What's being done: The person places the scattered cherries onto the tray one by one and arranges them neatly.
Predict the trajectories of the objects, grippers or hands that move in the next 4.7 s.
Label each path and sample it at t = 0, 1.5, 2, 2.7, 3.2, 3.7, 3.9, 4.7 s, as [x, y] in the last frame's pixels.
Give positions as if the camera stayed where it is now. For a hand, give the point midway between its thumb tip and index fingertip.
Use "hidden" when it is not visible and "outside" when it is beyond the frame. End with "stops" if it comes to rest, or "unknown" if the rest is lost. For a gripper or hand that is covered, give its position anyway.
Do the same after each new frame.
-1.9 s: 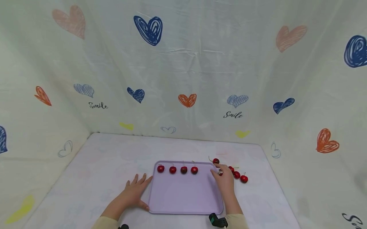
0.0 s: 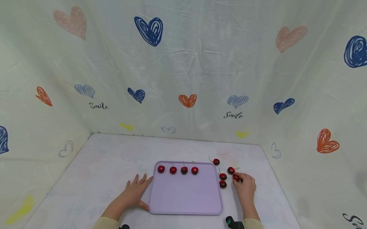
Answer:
red cherry: [236, 177] [218, 172] [213, 171] [208, 171] stops
right hand: [235, 179] [214, 172] [209, 172] [206, 173] stops

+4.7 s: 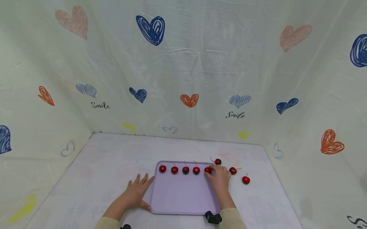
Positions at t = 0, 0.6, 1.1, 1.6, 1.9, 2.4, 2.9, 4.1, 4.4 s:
dark red cherry: [218, 162] [218, 162] [218, 162] [219, 161] [219, 162] [217, 163] [206, 168] [172, 184] [164, 185]
right hand: [206, 172] [214, 166] [215, 164] [215, 162] [216, 162] [214, 163] [203, 169] [168, 186] [161, 188]

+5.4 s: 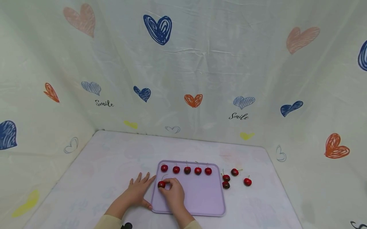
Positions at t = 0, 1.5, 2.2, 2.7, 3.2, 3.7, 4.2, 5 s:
right hand: [158, 187] [158, 186] [155, 185] [156, 187] [162, 185] [194, 181] [222, 178] [227, 176]

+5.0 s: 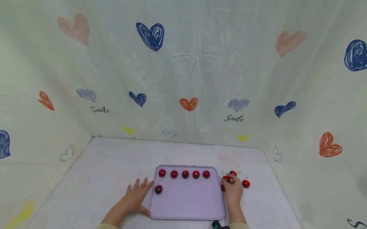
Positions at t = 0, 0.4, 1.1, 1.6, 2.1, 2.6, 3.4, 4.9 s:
red cherry: [226, 179] [220, 177] [199, 179] [186, 183] [175, 187] stops
right hand: [224, 178] [218, 177] [196, 180] [182, 185] [171, 191] stops

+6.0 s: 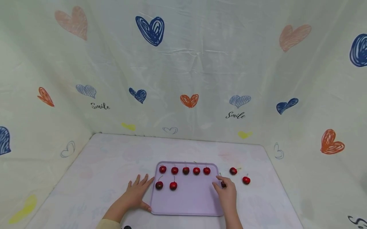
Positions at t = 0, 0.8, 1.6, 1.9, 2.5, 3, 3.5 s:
red cherry: [224, 184] [224, 185] [224, 183] [216, 182] [200, 185] [191, 187] [185, 188]
right hand: [213, 182] [222, 186] [222, 184] [214, 182] [196, 187] [187, 191] [183, 191]

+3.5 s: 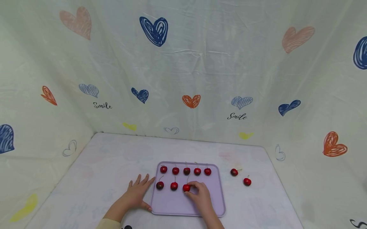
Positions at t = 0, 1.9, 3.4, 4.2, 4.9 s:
red cherry: [247, 182] [247, 182] [247, 182] [247, 181] [221, 184]
right hand: [184, 191] [185, 190] [230, 180] [246, 182] [218, 188]

